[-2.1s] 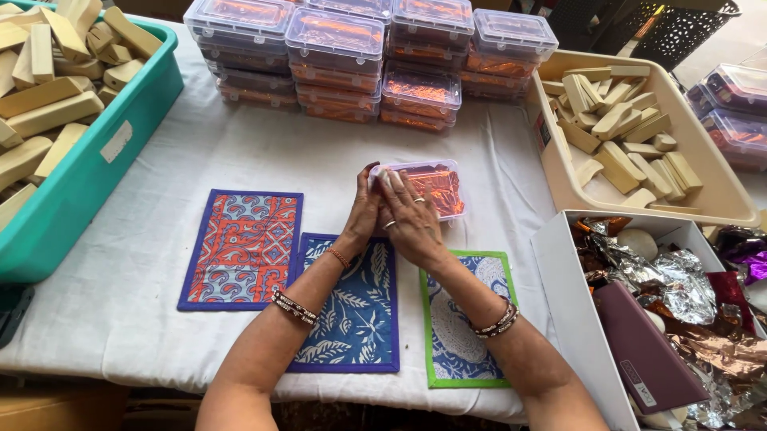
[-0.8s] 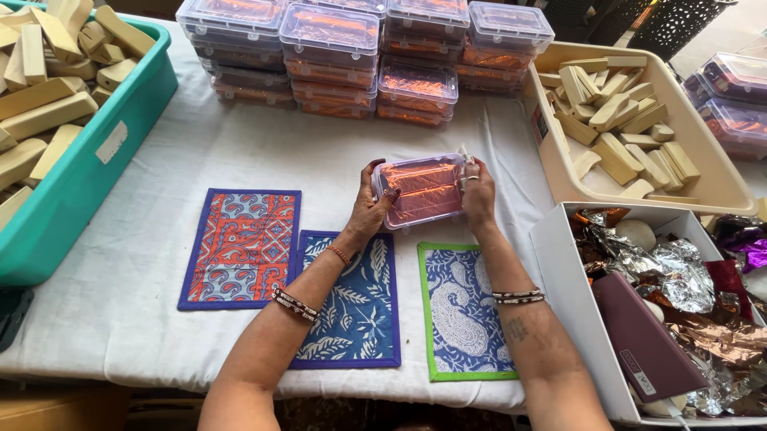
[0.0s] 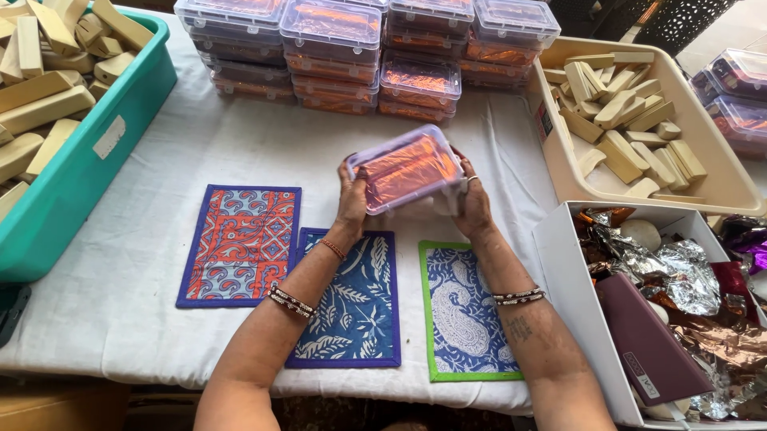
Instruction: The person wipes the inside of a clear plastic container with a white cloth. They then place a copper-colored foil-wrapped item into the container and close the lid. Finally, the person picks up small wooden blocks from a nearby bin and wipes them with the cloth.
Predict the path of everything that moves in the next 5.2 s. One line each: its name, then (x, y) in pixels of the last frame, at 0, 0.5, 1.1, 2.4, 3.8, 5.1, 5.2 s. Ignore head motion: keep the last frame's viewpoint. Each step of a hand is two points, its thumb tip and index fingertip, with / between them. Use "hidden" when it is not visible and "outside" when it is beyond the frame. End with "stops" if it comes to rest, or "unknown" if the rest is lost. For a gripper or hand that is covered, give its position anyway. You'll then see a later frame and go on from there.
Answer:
clear plastic container with copper foil items: (405, 170) (408, 176) (433, 184) (409, 179) (394, 170) (425, 198) (426, 204)
white cloth: (448, 200) (455, 205) hidden (432, 187) (440, 205) (458, 151) (453, 153)
left hand: (358, 167)/(352, 154) (367, 173)/(366, 159) (421, 206)/(416, 188) (392, 182)/(367, 164) (356, 171)/(347, 153) (395, 193)/(395, 178) (390, 189)/(394, 183)
right hand: (467, 162)/(448, 148) (466, 161)/(449, 147) (481, 160)/(466, 142) (400, 192)/(402, 165) (449, 166)/(433, 154) (473, 162)/(460, 157) (475, 165)/(458, 156)

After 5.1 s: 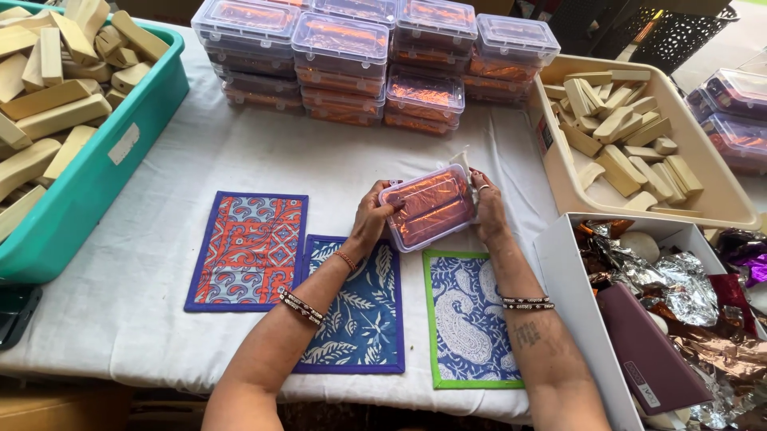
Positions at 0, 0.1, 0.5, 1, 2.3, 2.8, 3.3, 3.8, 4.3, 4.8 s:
clear plastic container with copper foil items: (429, 207) (430, 212) (410, 195) (433, 211) (425, 181) (420, 183) (421, 190) (401, 169) (424, 169) (408, 143)
white cloth: (461, 162) (457, 163) (447, 220) (471, 169) (476, 170) (434, 193) (460, 182) (453, 206) (458, 211) (446, 205)
left hand: (401, 202)/(400, 187) (396, 198)/(400, 192) (365, 183)/(372, 182) (416, 209)/(397, 187) (379, 179)/(381, 178) (392, 190)/(390, 190) (400, 194)/(393, 188) (368, 177)/(371, 172) (405, 194)/(384, 178) (392, 174)/(369, 162)
right hand: (477, 173)/(464, 167) (478, 175)/(462, 166) (468, 175)/(445, 164) (468, 171)/(468, 155) (466, 172)/(466, 158) (396, 208)/(396, 176) (457, 181)/(463, 154) (461, 177)/(450, 169) (476, 174)/(459, 173) (471, 174)/(457, 171)

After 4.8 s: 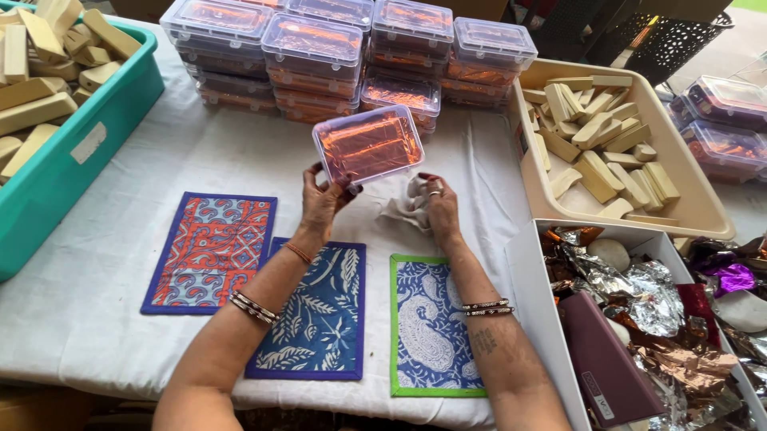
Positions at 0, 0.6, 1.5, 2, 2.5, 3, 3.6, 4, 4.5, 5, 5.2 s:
clear plastic container with copper foil items: (368, 146) (407, 104) (402, 80) (396, 85) stops
left hand: (348, 177)/(329, 164) (383, 105)/(376, 105) (413, 142)/(404, 105) (397, 191)/(393, 168) (339, 222)/(331, 192) (338, 225)/(330, 198) (327, 226)/(322, 199) (101, 107)/(56, 79) outside outside (45, 79)/(5, 40)
right hand: (431, 178)/(418, 175) (418, 183)/(411, 181) (419, 183)/(414, 183) (416, 184)/(412, 182) (381, 213)/(392, 190) (394, 211)/(396, 194) (396, 210)/(402, 196) stops

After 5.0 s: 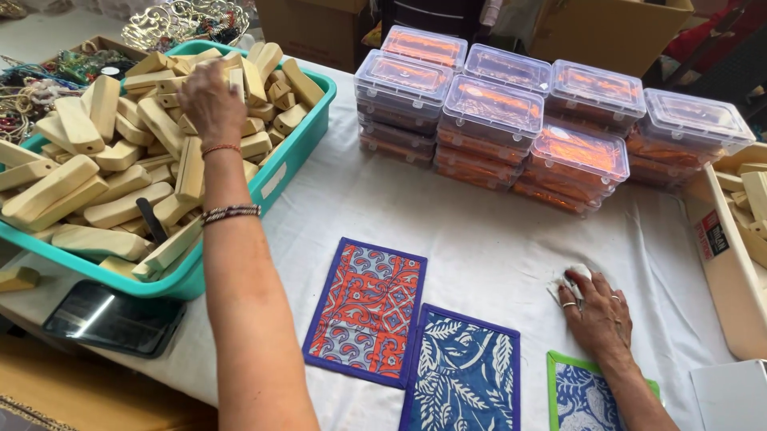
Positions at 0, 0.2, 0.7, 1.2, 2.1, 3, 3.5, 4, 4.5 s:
white cloth: (570, 278) (570, 277) (572, 275) (586, 277) (581, 282) (578, 282) (541, 287) (578, 278) (592, 287)
small wooden block: hidden hidden (223, 103) (230, 91) (519, 243) (503, 247) stops
small wooden block: hidden hidden (243, 106) (250, 97) (532, 268) (549, 300) (528, 294) (552, 298) (551, 298)
left hand: (221, 87)/(211, 68) (260, 118)/(241, 85) (246, 136)/(248, 115) (262, 126)/(235, 93) (517, 275)/(512, 252) (534, 314)/(526, 278) (525, 304)/(522, 286) (537, 308)/(528, 289) (538, 301)/(522, 283)
right hand: (563, 291)/(569, 274) (563, 291)/(569, 274) (564, 287)/(571, 272) (574, 285)/(581, 272) (574, 289)/(579, 277) (590, 280)/(597, 274) (539, 291)/(545, 276) (571, 275)/(581, 272) (589, 274)/(600, 276)

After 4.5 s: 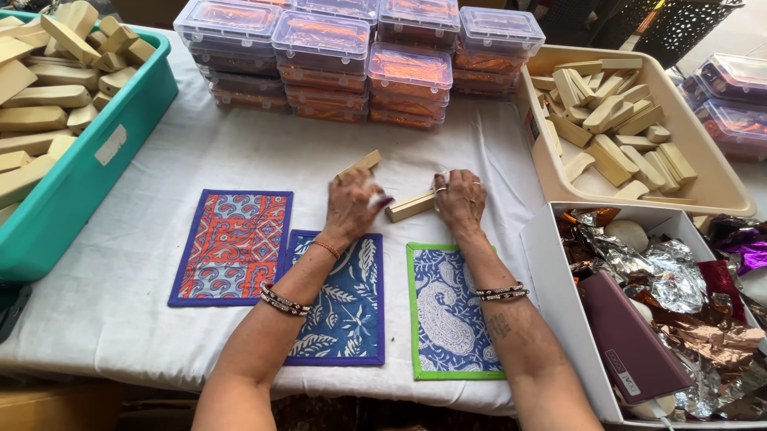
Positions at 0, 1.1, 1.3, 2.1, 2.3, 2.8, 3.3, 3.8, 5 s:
white cloth: (441, 189) (451, 182) (470, 172) (452, 165) (391, 188) (437, 178) (410, 185) (441, 169) (447, 171)
small wooden block: (361, 165) (416, 197) (412, 201) (410, 194) (410, 194) (409, 195) (401, 203) (414, 189) (375, 172)
small wooden block: (411, 206) (425, 214) (425, 214) (415, 209) (437, 207) (415, 210) (405, 213) (415, 209) (393, 180)
left hand: (393, 207)/(379, 196) (415, 215)/(403, 191) (404, 193)/(392, 161) (407, 226)/(399, 187) (403, 221)/(390, 178) (408, 224)/(391, 189) (405, 221)/(403, 198) (399, 206)/(403, 197) (375, 193)/(375, 176)
right hand: (435, 177)/(447, 179) (450, 168)/(458, 174) (487, 162)/(479, 165) (450, 163)/(450, 162) (398, 190)/(403, 171) (433, 179)/(440, 175) (410, 183)/(420, 184) (446, 167)/(451, 174) (452, 168)/(460, 175)

